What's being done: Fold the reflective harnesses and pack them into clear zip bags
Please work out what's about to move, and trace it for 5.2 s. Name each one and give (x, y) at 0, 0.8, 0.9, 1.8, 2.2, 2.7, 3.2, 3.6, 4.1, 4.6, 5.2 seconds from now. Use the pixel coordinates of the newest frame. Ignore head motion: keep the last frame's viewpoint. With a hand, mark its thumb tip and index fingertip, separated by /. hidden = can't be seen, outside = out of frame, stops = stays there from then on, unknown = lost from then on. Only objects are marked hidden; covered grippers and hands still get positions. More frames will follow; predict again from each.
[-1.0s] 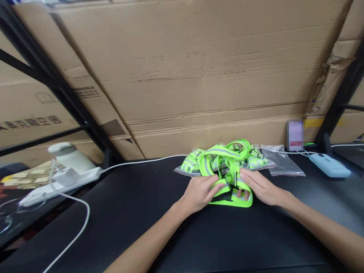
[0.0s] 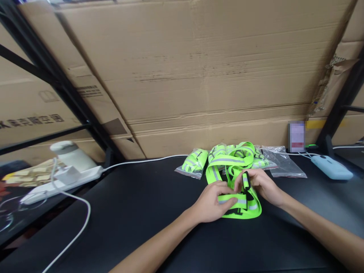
neon green reflective harness: (234, 186) (238, 195) (238, 196) (238, 196) (236, 190) (230, 180) (232, 184) (232, 201) (229, 211) (229, 206) (229, 207)
left hand: (238, 200)/(240, 199) (236, 213)/(240, 200) (236, 211)/(239, 199) (237, 217)/(240, 217) (236, 227)/(237, 212) (223, 197)/(230, 192) (227, 205)/(226, 199) (224, 193)/(228, 200) (221, 162)/(222, 162) (202, 142)/(204, 140) (251, 150)/(247, 157)
right hand: (251, 186)/(241, 190) (237, 210)/(231, 215) (235, 211)/(231, 215) (241, 193)/(243, 197) (245, 221)/(251, 201) (243, 204)/(234, 188) (239, 204)/(239, 200) (242, 222)/(235, 209) (246, 240)/(240, 234) (243, 241)/(241, 232) (242, 243)/(240, 231)

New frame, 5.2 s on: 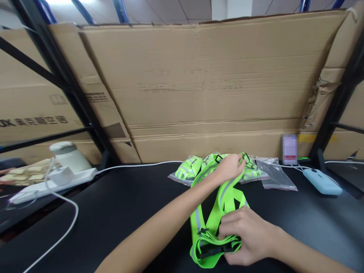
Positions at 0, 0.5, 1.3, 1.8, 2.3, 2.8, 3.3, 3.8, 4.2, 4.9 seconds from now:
neon green reflective harness: (217, 218) (218, 212) (211, 209) (211, 213) (213, 214) (213, 214) (212, 220) (210, 213) (208, 217) (203, 224)
left hand: (244, 160)/(240, 168) (234, 150)/(227, 155) (200, 133)/(202, 138) (208, 151)/(201, 150) (222, 144)/(212, 156) (223, 143)/(222, 147) (220, 148)/(217, 153) (212, 180)/(202, 190) (205, 186)/(198, 190) (199, 172)/(186, 181)
right hand: (227, 258)/(226, 245) (227, 251)/(227, 239) (223, 249)/(216, 233) (223, 257)/(219, 244) (224, 254)/(219, 244) (223, 260)/(219, 244) (221, 263)/(216, 245) (224, 247)/(217, 243) (220, 246)/(215, 240) (216, 263)/(217, 249)

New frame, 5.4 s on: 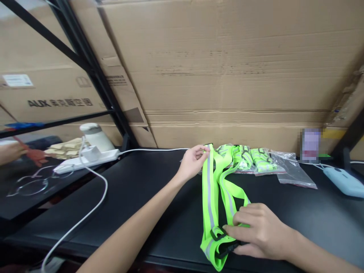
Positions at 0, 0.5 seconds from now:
neon green reflective harness: (222, 212) (226, 191)
left hand: (211, 152)/(209, 153) (215, 160)/(210, 148)
right hand: (231, 255)/(225, 232) (235, 225)/(236, 216)

